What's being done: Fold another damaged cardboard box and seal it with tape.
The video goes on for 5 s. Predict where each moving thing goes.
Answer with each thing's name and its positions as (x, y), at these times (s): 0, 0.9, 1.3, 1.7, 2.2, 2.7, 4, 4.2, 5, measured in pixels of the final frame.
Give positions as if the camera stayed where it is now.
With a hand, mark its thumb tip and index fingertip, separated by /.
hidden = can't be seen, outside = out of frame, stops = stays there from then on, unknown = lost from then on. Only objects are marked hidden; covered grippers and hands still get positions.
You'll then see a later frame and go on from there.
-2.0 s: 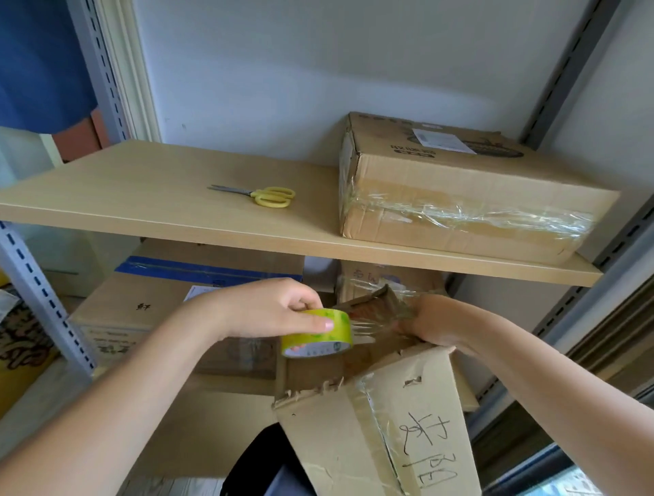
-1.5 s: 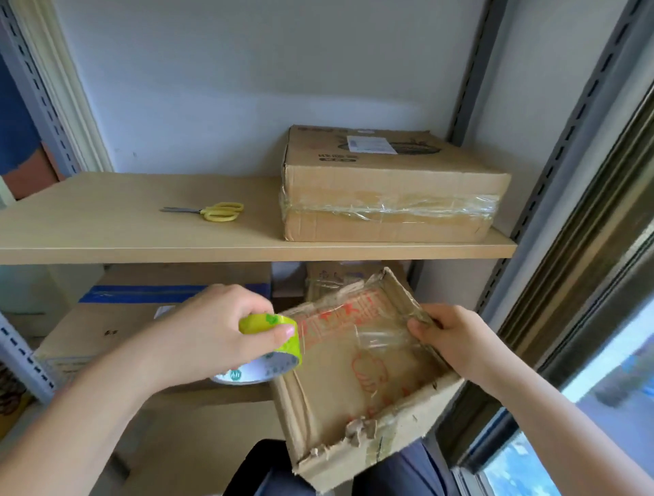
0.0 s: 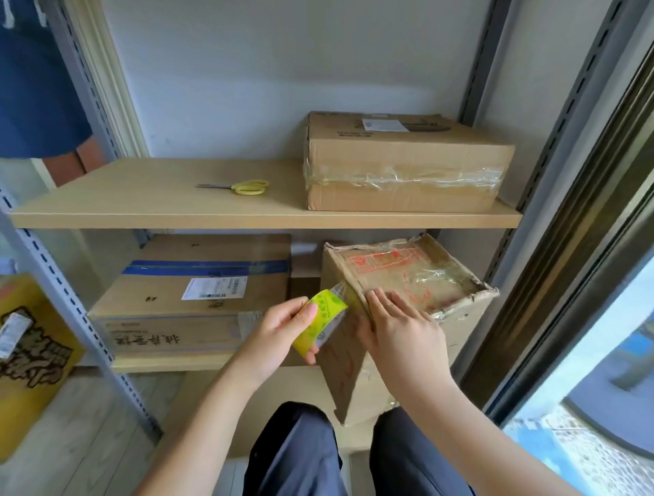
cardboard box with red smiley face: (399, 317) (381, 325) (394, 379) (380, 369) (359, 353) (362, 372) (357, 375) (390, 377) (378, 398)
yellow-green tape roll: (321, 321) (320, 349) (279, 328) (221, 376) (252, 318) (315, 289) (329, 308) (390, 318) (272, 424)
left hand: (320, 305)/(320, 322) (305, 350)/(310, 370) (303, 301)/(259, 316) (250, 352)/(211, 360) (266, 315)/(264, 307) (314, 298)/(306, 277) (336, 278)/(366, 277) (404, 289)/(422, 277) (268, 400)/(272, 394)
right hand: (364, 319)/(372, 303) (377, 269)/(401, 289) (447, 318)/(455, 354) (426, 305)/(435, 337) (438, 329)/(423, 355) (390, 264)/(389, 285) (434, 365)/(419, 365) (443, 288)/(430, 318) (424, 309)/(432, 307)

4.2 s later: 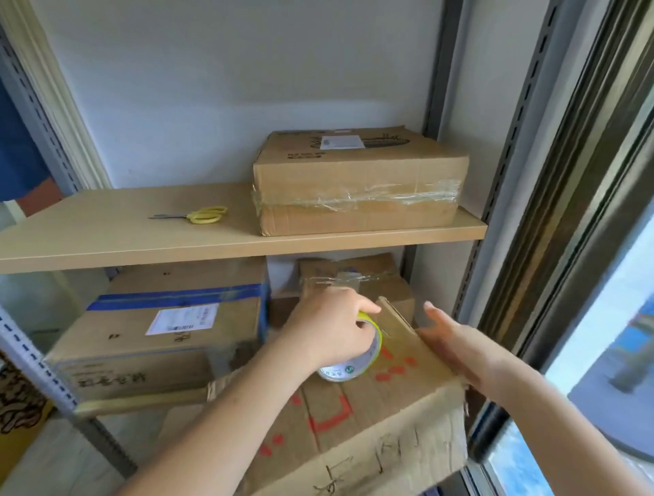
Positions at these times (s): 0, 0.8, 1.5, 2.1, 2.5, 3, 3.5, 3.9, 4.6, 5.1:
cardboard box with red smiley face: (353, 414) (351, 432) (324, 412) stops
yellow-green tape roll: (350, 348) (232, 472) (198, 440) (213, 459) outside outside outside outside (100, 287) (130, 217)
yellow-handled scissors: (194, 216) (194, 216) (194, 216) (178, 228) (118, 412) (155, 481) outside outside (182, 226) (209, 222)
left hand: (365, 315)/(386, 300) (227, 446)/(234, 437) (145, 291)/(162, 284) (227, 406)/(239, 397) (230, 450)/(224, 466) (209, 448)/(214, 450) (204, 469)/(213, 481) (182, 477)/(190, 484) (100, 248)/(121, 247) (120, 177)/(148, 185)
right hand: (412, 309)/(402, 341) (399, 329)/(409, 325) (202, 256)/(206, 265) (190, 209)/(198, 215) (107, 449)/(133, 450) outside outside outside (169, 245)/(196, 265) (131, 164)/(162, 181)

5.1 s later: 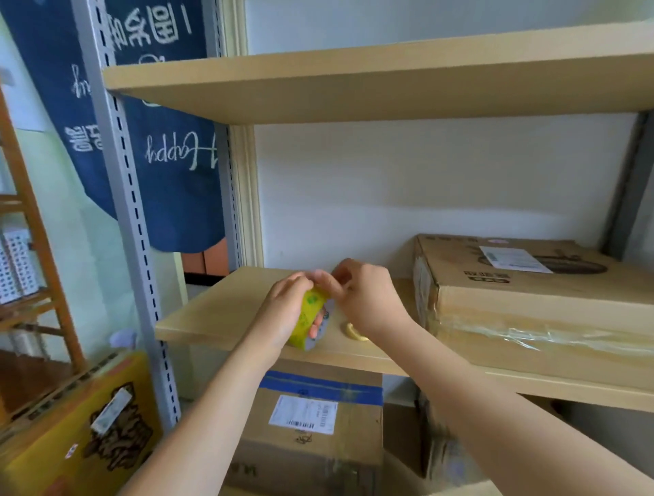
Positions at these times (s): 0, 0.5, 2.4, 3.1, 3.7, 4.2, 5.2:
cardboard box with red smiley face: (470, 490) (470, 490) outside hidden outside outside outside
yellow-green tape roll: (310, 319) (285, 339) (290, 377) (290, 377) (290, 377) (290, 377) hidden
left hand: (308, 280)/(331, 291) (297, 305)/(308, 311) outside/(450, 476) outside outside outside outside
right hand: (319, 270)/(336, 284) (304, 290)/(300, 294) (599, 464)/(600, 440) outside outside outside outside

